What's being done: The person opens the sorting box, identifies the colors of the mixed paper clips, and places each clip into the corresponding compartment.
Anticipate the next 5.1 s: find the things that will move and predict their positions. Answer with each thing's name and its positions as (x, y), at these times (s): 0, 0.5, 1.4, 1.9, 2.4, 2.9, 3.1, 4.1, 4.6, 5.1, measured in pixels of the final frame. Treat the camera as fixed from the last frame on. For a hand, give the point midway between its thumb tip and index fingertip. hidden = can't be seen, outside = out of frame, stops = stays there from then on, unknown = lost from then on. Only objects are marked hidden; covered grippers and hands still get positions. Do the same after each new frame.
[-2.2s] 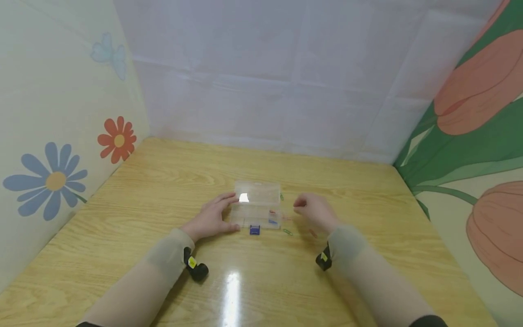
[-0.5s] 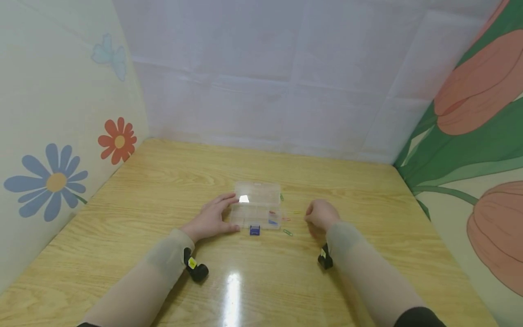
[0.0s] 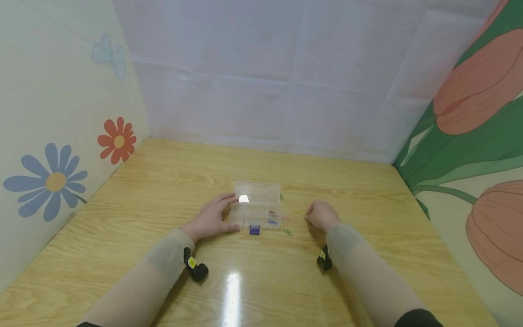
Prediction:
yellow paper clip: (306, 220) (305, 219) (304, 218) (286, 205) (263, 206) (260, 210) hidden hidden hidden hidden
right hand: (298, 218) (297, 218) (296, 214) (278, 204) (257, 206) (252, 207) (254, 205) (288, 210) stops

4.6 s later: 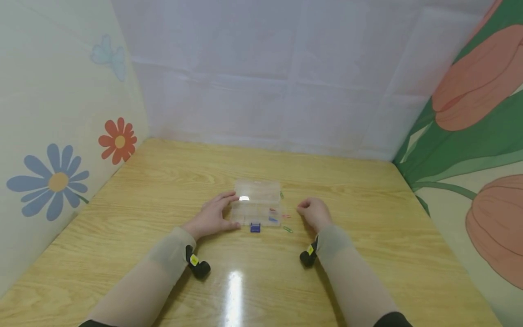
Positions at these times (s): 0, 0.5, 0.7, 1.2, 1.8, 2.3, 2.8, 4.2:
yellow paper clip: (297, 212) (297, 211) (295, 206) (275, 201) (261, 206) (261, 207) hidden hidden
right hand: (289, 209) (289, 207) (287, 204) (266, 202) (253, 205) (253, 205) (263, 203) (302, 229)

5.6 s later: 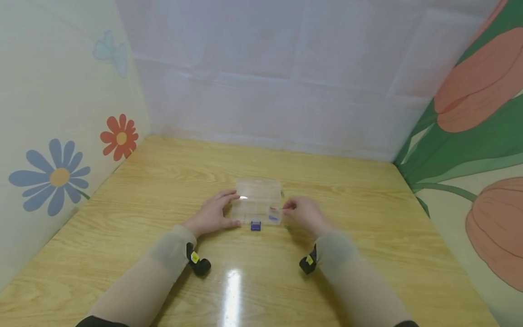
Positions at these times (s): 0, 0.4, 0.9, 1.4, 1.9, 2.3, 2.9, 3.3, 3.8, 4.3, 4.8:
pink paper clip: (282, 210) (262, 213) (260, 215) (261, 216) stops
right hand: (275, 212) (255, 212) (251, 215) (252, 215) (256, 210) (262, 209) (276, 205) (279, 212) (276, 217) (278, 218) (285, 215)

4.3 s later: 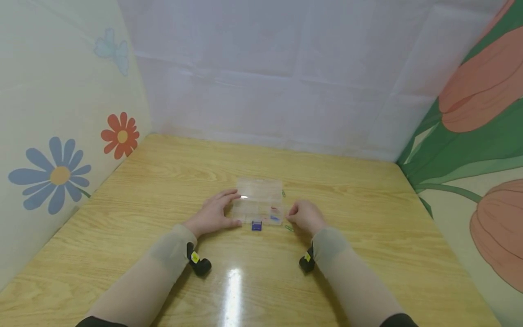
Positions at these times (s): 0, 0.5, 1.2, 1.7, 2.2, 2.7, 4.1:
pink paper clip: (288, 217) (292, 216) (272, 208) (263, 213) stops
right hand: (280, 218) (287, 215) (265, 207) (254, 215) (251, 215) (265, 209) (275, 194)

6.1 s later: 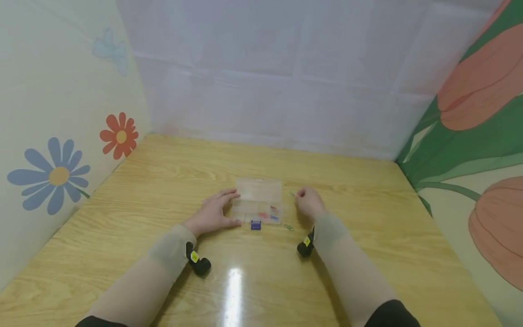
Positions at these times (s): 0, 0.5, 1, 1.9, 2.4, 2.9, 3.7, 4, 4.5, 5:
green paper clip: (293, 194) (275, 196) (254, 202) (253, 209) stops
right hand: (287, 197) (270, 198) (245, 203) (250, 200) (268, 199) (282, 209) (279, 227) stops

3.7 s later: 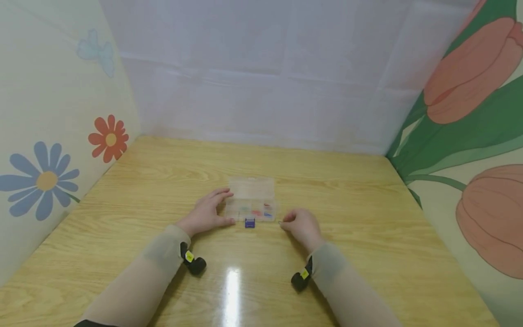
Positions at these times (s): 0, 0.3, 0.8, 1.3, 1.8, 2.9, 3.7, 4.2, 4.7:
green paper clip: (281, 224) (281, 223) (281, 223) (282, 222) (287, 215) (243, 202) stops
right hand: (273, 224) (273, 225) (274, 224) (276, 222) (279, 215) (235, 202) (233, 202) (238, 201) (257, 199)

